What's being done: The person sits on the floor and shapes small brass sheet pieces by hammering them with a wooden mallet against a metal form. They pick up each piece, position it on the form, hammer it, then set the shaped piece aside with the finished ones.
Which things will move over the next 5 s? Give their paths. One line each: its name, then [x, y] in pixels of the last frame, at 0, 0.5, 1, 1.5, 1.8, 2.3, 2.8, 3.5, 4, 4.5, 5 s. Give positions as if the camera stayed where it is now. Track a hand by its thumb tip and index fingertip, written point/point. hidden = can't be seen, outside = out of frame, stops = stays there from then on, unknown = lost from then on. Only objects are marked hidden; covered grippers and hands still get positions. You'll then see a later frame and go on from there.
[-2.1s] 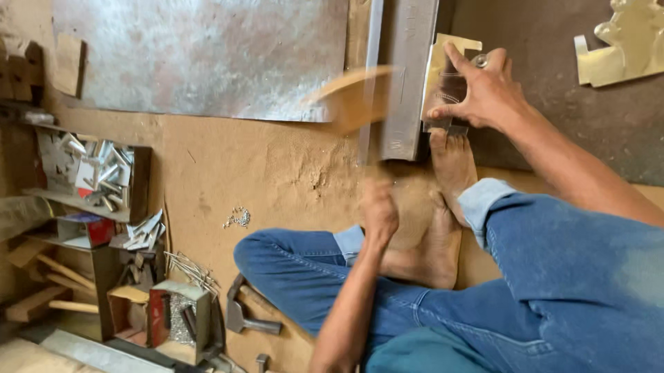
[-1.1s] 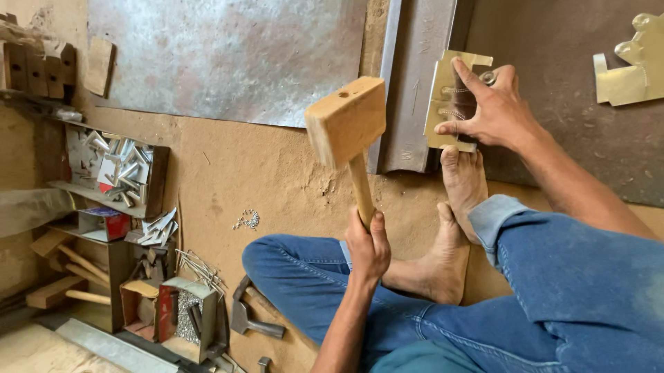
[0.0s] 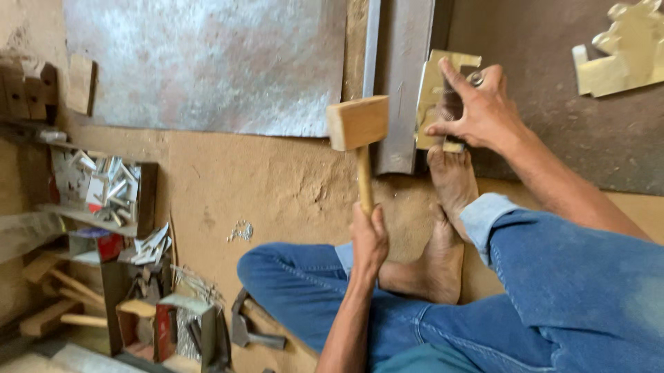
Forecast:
wooden mallet: [360, 140] [248, 313] [373, 134] [227, 103] [385, 116] [245, 112] [371, 112] [257, 120] [391, 140] [380, 133] [359, 103]
ornate brass sheet piece: [444, 100] [443, 100] [444, 95] [447, 86] [448, 78] [445, 80] [444, 77] [443, 78] [436, 77] [472, 66] [476, 68]
left hand: [379, 209]/[374, 207] [368, 203]/[367, 199] [377, 209]/[374, 208] [330, 195]/[342, 201] [381, 190]/[378, 191] [363, 164]/[371, 165] [390, 194]/[388, 193] [362, 171]/[372, 170] [390, 214]/[390, 219] [389, 208]/[387, 211] [391, 181]/[387, 182]
right hand: [430, 140]/[445, 66] [432, 137]/[444, 64] [436, 136]/[447, 60] [438, 125]/[446, 51] [437, 115]/[448, 35] [433, 114]/[447, 33] [431, 111]/[445, 26] [434, 112]/[446, 26] [428, 76]/[455, 66] [472, 82]/[477, 63] [474, 84]/[476, 63]

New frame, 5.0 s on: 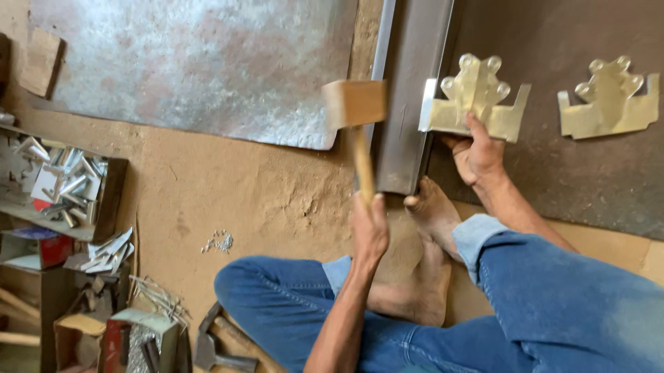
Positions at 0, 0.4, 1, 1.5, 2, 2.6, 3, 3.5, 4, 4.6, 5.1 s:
wooden mallet: [357, 120] [346, 126] [344, 137] [288, 155] [370, 131] [355, 150] [357, 150] [371, 148] [377, 135] [355, 184] [405, 148]
ornate brass sheet piece: [473, 102] [468, 102] [459, 134] [466, 134] [490, 131] outside stops
ornate brass sheet piece: [609, 100] [609, 100] [609, 100] [609, 100] [609, 100] [609, 100] [602, 106] [555, 138] [442, 148] [429, 102] [428, 102]
left hand: [382, 200]/[378, 201] [380, 194]/[379, 198] [368, 231]/[361, 225] [366, 202]/[367, 204] [367, 202]/[364, 215] [365, 218]/[360, 225] [367, 225]/[359, 227] [387, 202]/[367, 177] [398, 157]/[400, 152] [364, 258]/[359, 255] [388, 229]/[378, 223]
right hand: [470, 116]/[471, 96] [465, 116]/[464, 100] [441, 107]/[438, 96] [439, 108]/[437, 99] [441, 108]/[442, 109] [636, 161]/[626, 164] [573, 102]/[622, 68] [560, 135]/[576, 136] [458, 144]/[449, 145] [444, 98]/[440, 95] [442, 96]/[438, 92]

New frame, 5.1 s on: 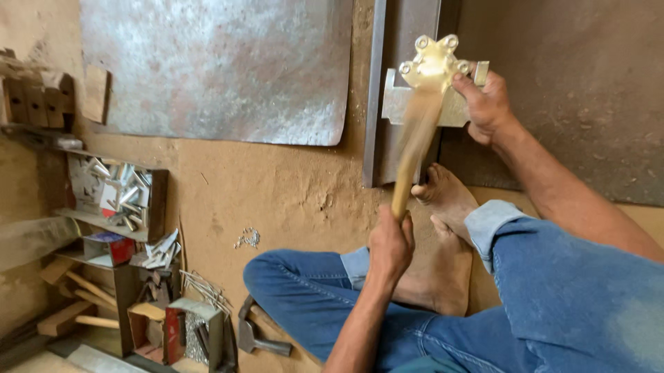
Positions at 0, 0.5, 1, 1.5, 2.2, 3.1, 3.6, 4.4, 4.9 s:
wooden mallet: [418, 135] [235, 154] [377, 129] [366, 110] [385, 156] [372, 150] [384, 157] [315, 98] [386, 82]
ornate brass sheet piece: [434, 85] [432, 85] [437, 85] [434, 84] [480, 97] [462, 103] [454, 107] [453, 108] [457, 104]
left hand: [405, 219]/[395, 214] [403, 199]/[399, 195] [415, 174]/[412, 180] [399, 203]/[395, 200] [405, 205]/[383, 186] [430, 127]/[421, 123] [391, 195]/[380, 191] [382, 189]/[380, 184] [394, 163]/[394, 173]
right hand: [456, 75]/[451, 71] [453, 77]/[447, 74] [453, 80]/[447, 79] [453, 73]/[450, 68] [515, 86]/[502, 79] [461, 117]/[510, 63] [435, 147]/[456, 71] [435, 144]/[454, 68] [437, 142]/[458, 62]

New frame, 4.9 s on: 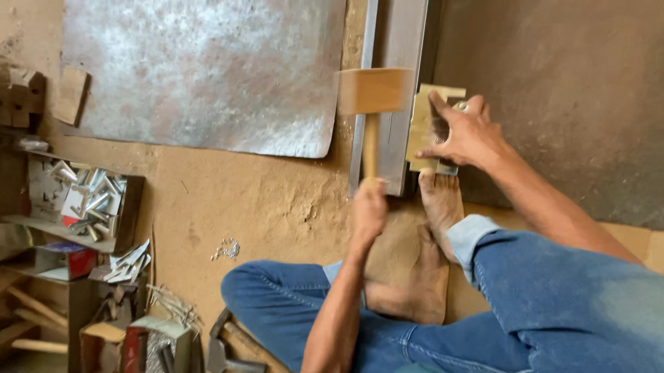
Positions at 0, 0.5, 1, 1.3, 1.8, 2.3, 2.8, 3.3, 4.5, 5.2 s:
wooden mallet: [372, 106] [280, 92] [324, 248] [312, 214] [327, 114] [370, 136] [392, 109] [327, 160] [322, 139] [378, 139]
ornate brass sheet piece: [436, 128] [434, 125] [439, 123] [442, 120] [448, 114] [448, 115] [447, 116] [434, 129] [434, 123] [439, 114]
left hand: [378, 179]/[377, 189] [350, 198]/[328, 181] [384, 218]/[378, 219] [374, 227]/[363, 219] [368, 197]/[370, 195] [387, 206]/[384, 209] [379, 182]/[376, 187] [365, 245]/[357, 242] [357, 220]/[354, 224] [381, 212]/[375, 211]
right hand: [417, 162]/[435, 93] [417, 161]/[436, 93] [425, 156]/[442, 86] [429, 152]/[447, 81] [438, 148]/[451, 76] [439, 148]/[450, 80] [437, 149]/[449, 79] [422, 161]/[438, 90] [424, 154]/[436, 85] [429, 146]/[442, 72]

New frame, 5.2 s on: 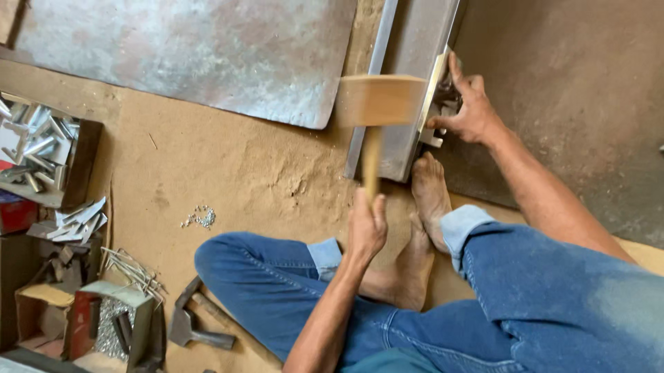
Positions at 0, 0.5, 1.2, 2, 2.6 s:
wooden mallet: [379, 116] [217, 87] [267, 127] [371, 148] [286, 144]
ornate brass sheet piece: [441, 98] [439, 96] [440, 96] [504, 65] [477, 95]
left hand: [372, 193]/[365, 191] [351, 160]/[354, 170] [350, 179]/[355, 181] [366, 224]/[357, 222] [377, 198]/[370, 202]
right hand: [425, 131]/[452, 54] [422, 127]/[453, 46] [428, 123]/[459, 44] [512, 79]/[506, 67] [472, 103]/[472, 91]

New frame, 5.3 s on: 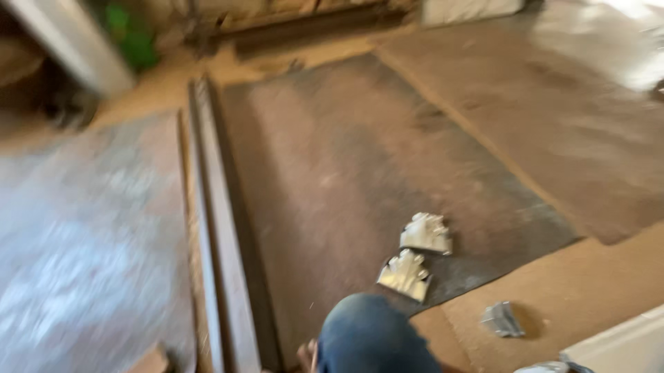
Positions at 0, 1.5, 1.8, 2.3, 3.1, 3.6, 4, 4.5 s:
long steel rail form: [228, 228] [213, 279] [204, 283] [197, 285] [198, 324] stops
small stack of brass pieces: [405, 276] [405, 276] [405, 276] [406, 282] [303, 338] [289, 352] [315, 347] [326, 338]
left hand: [274, 358]/[275, 354] outside outside outside [316, 354]/[297, 331] [302, 371]/[282, 347] [275, 369]/[275, 359] [322, 360]/[307, 343]
right hand: [306, 339]/[304, 339] outside/[206, 369] outside [401, 273]/[416, 255] [308, 339]/[299, 309] [300, 359]/[281, 330] [340, 338]/[321, 324] [333, 351]/[329, 329]

